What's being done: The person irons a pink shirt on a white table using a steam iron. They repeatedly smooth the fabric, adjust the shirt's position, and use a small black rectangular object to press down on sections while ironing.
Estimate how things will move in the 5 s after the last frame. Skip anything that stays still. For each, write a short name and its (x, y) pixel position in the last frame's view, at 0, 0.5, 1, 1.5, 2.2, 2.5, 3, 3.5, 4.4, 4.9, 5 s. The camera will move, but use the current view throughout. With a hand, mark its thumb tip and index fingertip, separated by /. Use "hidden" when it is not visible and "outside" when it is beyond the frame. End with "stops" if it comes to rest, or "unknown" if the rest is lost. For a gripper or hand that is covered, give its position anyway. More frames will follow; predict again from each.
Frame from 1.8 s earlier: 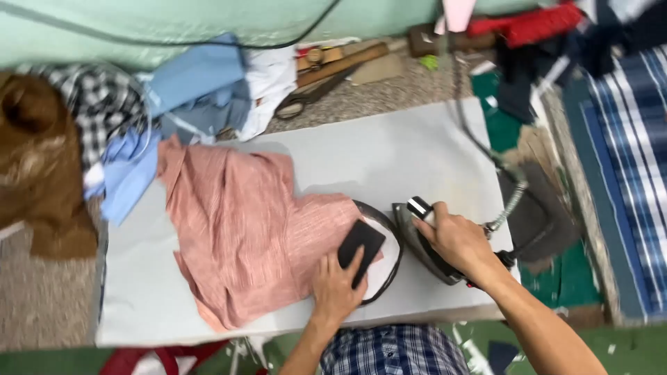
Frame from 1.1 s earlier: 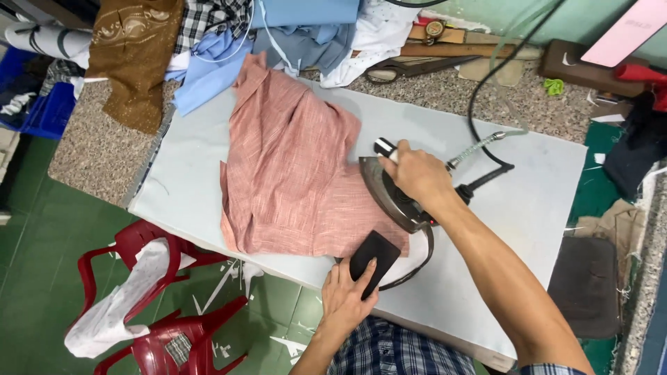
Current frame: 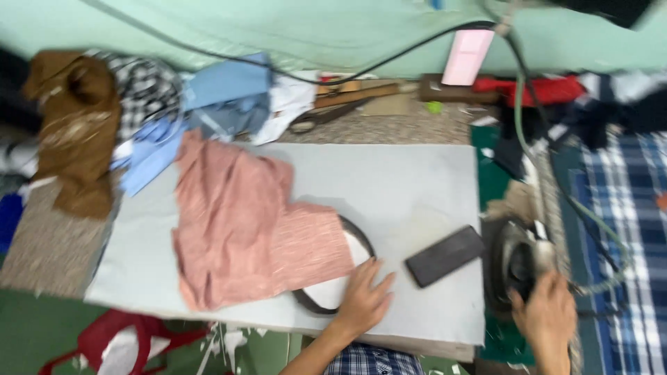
pink shirt: (248, 227) (246, 226) (252, 226) (211, 213) (156, 133) (233, 206) (232, 227) (238, 226) (236, 227) (179, 227) (162, 278)
oval white-topped pressing pad: (333, 271) (333, 271) (333, 271) (333, 271) (333, 271) (333, 271) (314, 274) (442, 180) (442, 188) stops
left hand: (391, 292)/(394, 275) (201, 308)/(187, 297) (205, 303)/(205, 307) (108, 248)/(102, 232) outside (122, 194)/(133, 198) (170, 232)/(163, 209) (203, 241)/(196, 221) (213, 216)/(208, 198) (43, 257)/(29, 218) (16, 270)/(24, 231)
right hand: (521, 287)/(551, 266) (372, 344)/(365, 355) (341, 300)/(354, 293) (328, 258)/(315, 235) (342, 42)/(339, 42) (357, 207)/(369, 207) (341, 265)/(362, 259) (447, 223)/(454, 223) (345, 273)/(349, 270) (261, 295)/(268, 310) (279, 332)/(285, 339)

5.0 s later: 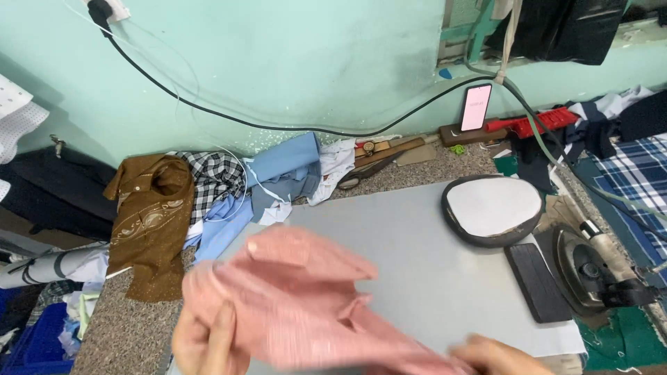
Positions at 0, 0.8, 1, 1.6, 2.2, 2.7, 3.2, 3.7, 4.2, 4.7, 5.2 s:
pink shirt: (297, 307) (373, 128) (347, 150) (366, 242) (367, 257) (356, 245) stops
steam iron: (589, 268) (589, 268) (589, 268) (589, 268) (589, 268) (589, 268) (589, 268) (589, 268) (589, 268) (589, 268) (606, 269)
left hand: (230, 285)/(223, 258) (184, 63)/(183, 45) (196, 167)/(195, 159) (248, 328)/(245, 319) (241, 330)/(224, 325) (340, 293)/(335, 274) (360, 309)/(349, 283) (320, 321)/(311, 296) (353, 321)/(335, 299) (588, 306)/(568, 278) (534, 340)/(508, 310)
right hand: (411, 345)/(415, 355) (612, 182)/(621, 143) (570, 212)/(566, 180) (472, 307)/(460, 295) (498, 346)/(479, 320) (397, 276)/(396, 260) (364, 301)/(362, 283) (439, 322)/(446, 297) (602, 341)/(618, 331) (617, 292)/(635, 274) (603, 253)/(610, 254)

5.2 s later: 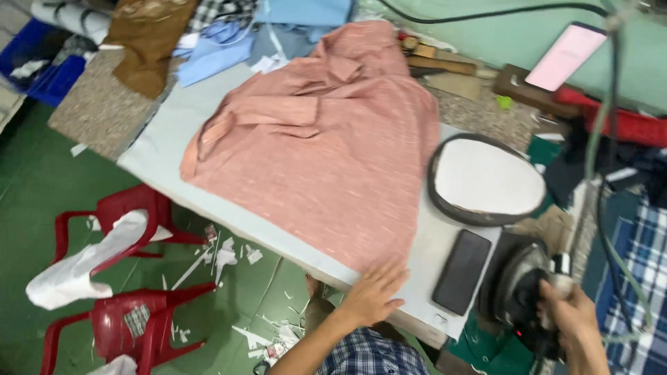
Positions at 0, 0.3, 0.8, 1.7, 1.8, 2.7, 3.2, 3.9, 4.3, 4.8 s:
steam iron: (532, 294) (482, 256) (254, 203) (206, 185) (207, 186) (294, 232) (333, 251) (289, 205) (301, 230) (447, 307)
left hand: (403, 301)/(406, 269) (263, 267)/(251, 238) (192, 183)/(196, 168) (165, 175)/(168, 162) (162, 172)/(167, 161) (289, 287)/(289, 261) (288, 259)/(278, 238) (246, 190)/(237, 169) (241, 185)/(233, 165) (311, 226)/(309, 200)
right hand: (542, 281)/(549, 286) (483, 264)/(499, 242) (242, 199)/(255, 184) (192, 185)/(205, 173) (191, 184)/(205, 172) (272, 232)/(289, 223) (312, 248)/(328, 235) (274, 198)/(293, 191) (281, 225)/(302, 220) (458, 290)/(474, 308)

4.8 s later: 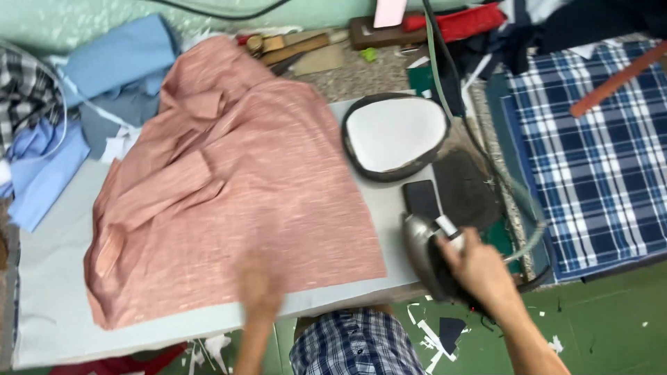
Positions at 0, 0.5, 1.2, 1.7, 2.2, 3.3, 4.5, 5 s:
pink shirt: (235, 198) (235, 198) (250, 193) (261, 201) (255, 202) (252, 198) (257, 202) (261, 197)
steam iron: (438, 258) (478, 197) (457, 203) (441, 208) stops
left hand: (280, 273)/(261, 251) (374, 284)/(368, 257) (157, 286)/(163, 276) (192, 277)/(197, 275) (207, 273)/(209, 269) (201, 280)/(206, 278) (172, 287)/(179, 279) (165, 281)/(180, 277)
right hand: (438, 241)/(458, 245) (476, 208)/(497, 188) (176, 276)/(190, 272) (176, 279)/(181, 283) (193, 272)/(199, 275) (243, 273)/(246, 256) (239, 272)/(243, 256) (213, 279)/(217, 279)

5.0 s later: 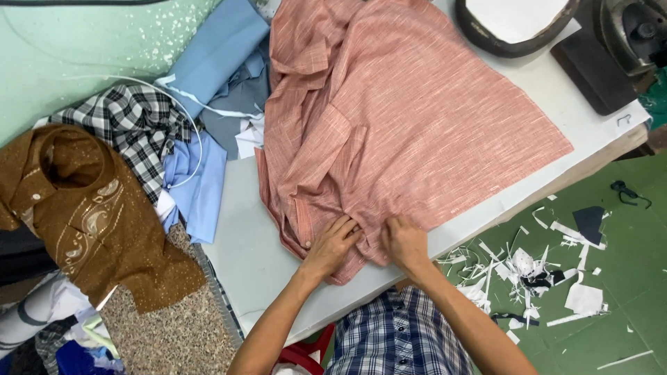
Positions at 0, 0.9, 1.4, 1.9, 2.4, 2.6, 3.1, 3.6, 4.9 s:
small white scrap: hidden (381, 227) (372, 229) (359, 224) (357, 226) (360, 227) hidden hidden hidden
left hand: (353, 242)/(362, 235) (375, 237)/(372, 236) (365, 231)/(365, 230) (351, 225)/(353, 224) (351, 227)/(354, 225) (352, 225)/(355, 227) (385, 298)/(398, 290) (376, 242)/(378, 234) (324, 269)/(291, 273)
right hand: (384, 231)/(388, 229) (390, 232)/(394, 235) (389, 230)/(391, 234) (398, 229)/(396, 235) (373, 230)/(372, 222) (377, 226)/(376, 226) (376, 228)/(378, 226) (383, 232)/(387, 212) (520, 155)/(556, 146)

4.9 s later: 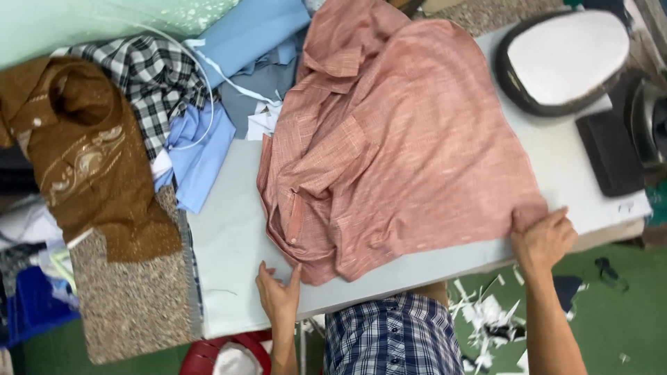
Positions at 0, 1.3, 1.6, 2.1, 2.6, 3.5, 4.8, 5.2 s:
steam iron: (651, 123) (651, 123) (651, 123) (651, 123) outside (472, 177) (397, 251) (424, 241)
left hand: (299, 267)/(266, 262) (405, 243)/(388, 215) (415, 240)/(396, 213) (609, 193)/(570, 166) (507, 189)/(480, 165) (400, 208)/(366, 196) (353, 273)/(324, 264) (363, 260)/(330, 258)
right hand: (518, 211)/(554, 213) (451, 224)/(453, 201) (538, 203)/(543, 186) outside outside (456, 167)/(477, 157) (391, 268)/(389, 244) (418, 252)/(420, 232)

